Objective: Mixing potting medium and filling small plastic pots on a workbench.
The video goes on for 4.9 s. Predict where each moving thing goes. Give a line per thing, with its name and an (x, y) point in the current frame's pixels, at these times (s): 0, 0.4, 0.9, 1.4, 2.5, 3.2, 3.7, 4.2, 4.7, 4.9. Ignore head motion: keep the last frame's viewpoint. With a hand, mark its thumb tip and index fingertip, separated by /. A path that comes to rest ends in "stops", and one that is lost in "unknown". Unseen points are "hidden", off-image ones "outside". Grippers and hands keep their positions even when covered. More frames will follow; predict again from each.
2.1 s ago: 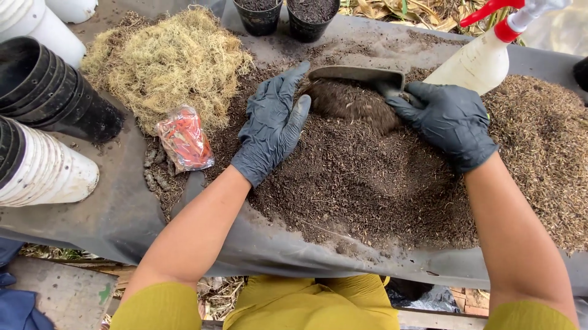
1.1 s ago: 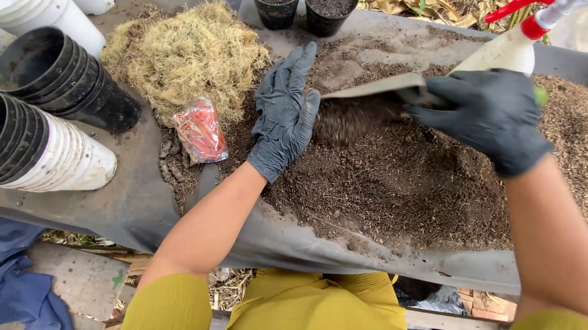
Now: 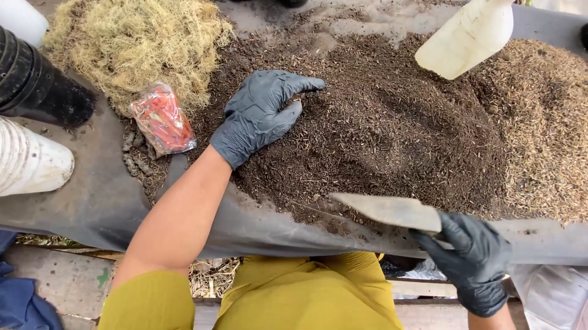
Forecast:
metal trowel with green-tipped handle: (404, 214) (391, 190) (500, 178) (468, 183) (516, 150) (350, 104) (367, 109) stops
white spray bottle with red nozzle: (469, 37) (469, 37) (469, 37) (469, 37) (469, 37) (469, 37) (478, 23) outside (490, 4) (495, 6)
left hand: (300, 99)/(323, 82) (300, 99)/(323, 82) (304, 99)/(321, 82) (305, 97)/(322, 82) (294, 93)/(316, 79) (301, 90)/(308, 32) (322, 106)/(330, 76) stops
right hand: (418, 227)/(437, 209) (412, 194)/(423, 177) (491, 198)/(513, 198) (498, 179)/(496, 171) (503, 171)/(513, 183) (397, 130)/(374, 88) (455, 48)/(500, 3) (467, 19)/outside (477, 13)/outside (499, 27)/(568, 1)

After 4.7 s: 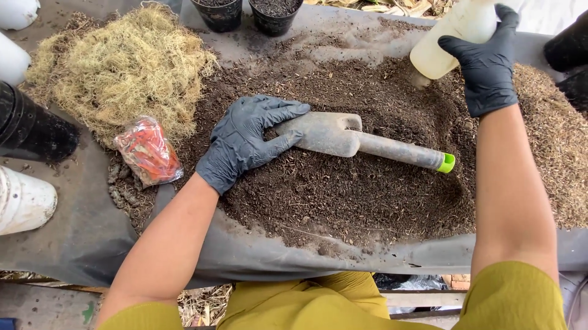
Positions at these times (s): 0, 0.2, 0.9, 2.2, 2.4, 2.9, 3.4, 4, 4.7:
metal trowel with green-tipped handle: (346, 138) (346, 138) (424, 117) (443, 101) (450, 69) (414, 83) (343, 120) (428, 133) (449, 105)
left hand: (302, 135)/(308, 107) (301, 135)/(307, 106) (267, 100)/(267, 83) (268, 103)/(265, 79) (268, 102)/(264, 79) (274, 101)/(266, 77) (281, 122)/(286, 76) (287, 131)/(297, 120) (272, 130)/(285, 125)
right hand: (444, 41)/(500, 12) (464, 57)/(522, 34) (449, 151)/(463, 127) (452, 148)/(469, 124) (463, 107)/(468, 98) (420, 110)/(426, 114) (393, 134)/(374, 103) (460, 141)/(459, 128) (463, 137)/(477, 114)

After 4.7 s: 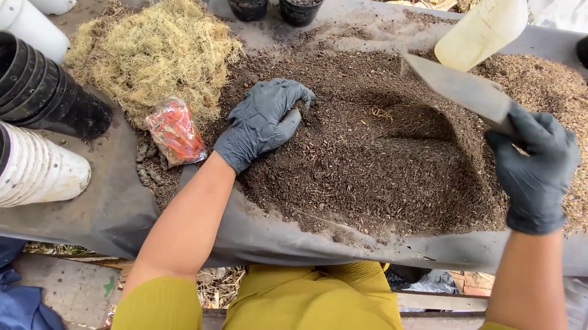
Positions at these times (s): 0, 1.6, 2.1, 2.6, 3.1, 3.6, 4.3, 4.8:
metal trowel with green-tipped handle: (473, 94) (419, 87) (422, 82) (418, 80) (419, 85) (435, 86) (392, 55) (410, 89)
small black plastic pot: hidden hidden hidden hidden hidden (323, 108) (284, 80) (316, 106)
left hand: (293, 112)/(306, 108) (193, 17)/(170, 8) unknown
right hand: (486, 130)/(502, 105) (445, 107)/(449, 95) (451, 108)/(452, 96) (446, 103)/(446, 91) (443, 108)/(448, 96) (450, 115)/(453, 99) (403, 59)/(423, 65) (408, 92)/(437, 115)

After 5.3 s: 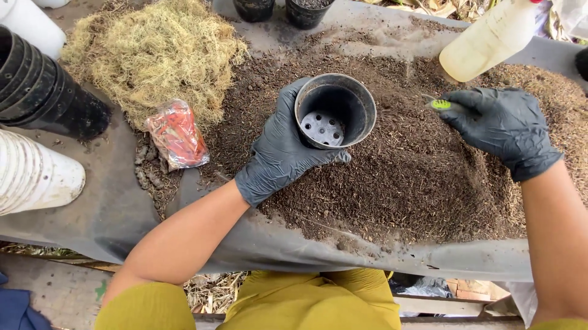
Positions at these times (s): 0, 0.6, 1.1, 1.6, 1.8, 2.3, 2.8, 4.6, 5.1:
metal trowel with green-tipped handle: (439, 105) (455, 118) (471, 97) (451, 73) (408, 77) (433, 84) (411, 111) (470, 149) (445, 134)
small black plastic pot: (334, 113) (336, 112) (340, 112) (341, 110) (338, 111) (332, 115) (342, 127) (326, 111) (332, 115)
left hand: (347, 151)/(313, 82) (345, 153)/(313, 80) (348, 152)/(318, 81) (351, 149)/(323, 79) (350, 151)/(321, 81) (354, 143)/(321, 79) (340, 165)/(332, 88) (333, 143)/(311, 77) (341, 148)/(315, 80)
right hand: (445, 112)/(448, 96) (462, 124)/(473, 109) (499, 103)/(510, 85) (486, 55)/(494, 31) (459, 63)/(452, 43) (483, 100)/(520, 130) (468, 130)/(513, 181) (507, 158)/(516, 135) unknown

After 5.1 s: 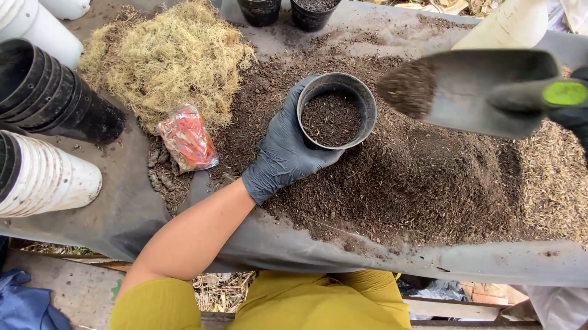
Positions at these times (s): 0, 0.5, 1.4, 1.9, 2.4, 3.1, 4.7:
metal trowel with green-tipped handle: (454, 130) (411, 106) (402, 112) (389, 105) (405, 111) (419, 116) (414, 115)
small black plastic pot: (336, 112) (334, 117) (334, 119) (334, 119) (341, 117) (347, 127) (347, 127)
left hand: (346, 145)/(320, 77) (351, 150)/(321, 84) (346, 155)/(324, 86) (346, 156)/(327, 85) (351, 154)/(322, 84) (218, 46)/(214, 36) (328, 74)/(314, 83)

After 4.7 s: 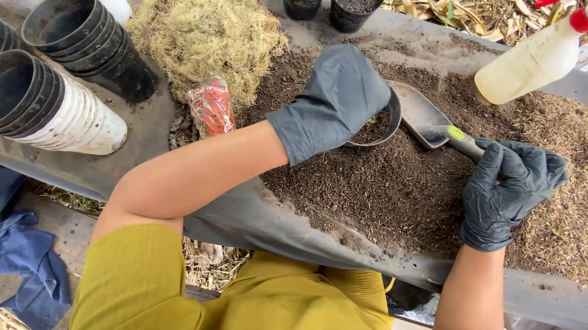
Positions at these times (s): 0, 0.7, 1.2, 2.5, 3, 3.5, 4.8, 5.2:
metal trowel with green-tipped handle: (434, 124) (430, 124) (431, 123) (423, 78) (441, 58) (392, 73) (368, 237) (426, 154)
small black plastic pot: (375, 124) (375, 124) (375, 124) (301, 69) (296, 65) (297, 68) (305, 72) (302, 67)
small tuft of pale moss: hidden (359, 118) (359, 118) (296, 74) (292, 72) (293, 75) (303, 80) (300, 77)
left hand: (358, 69)/(343, 74) (374, 97)/(373, 104) (361, 167)/(335, 45) (272, 58)/(299, 41) (323, 95)/(285, 37) (317, 88)/(295, 40) (277, 56)/(306, 45) (270, 49)/(303, 43)
right hand: (498, 143)/(481, 142) (489, 142)/(476, 143) (452, 148)/(470, 130) (448, 101)/(447, 83) (479, 79)/(477, 60) (424, 87)/(415, 69) (403, 258)/(400, 238) (434, 188)/(452, 174)

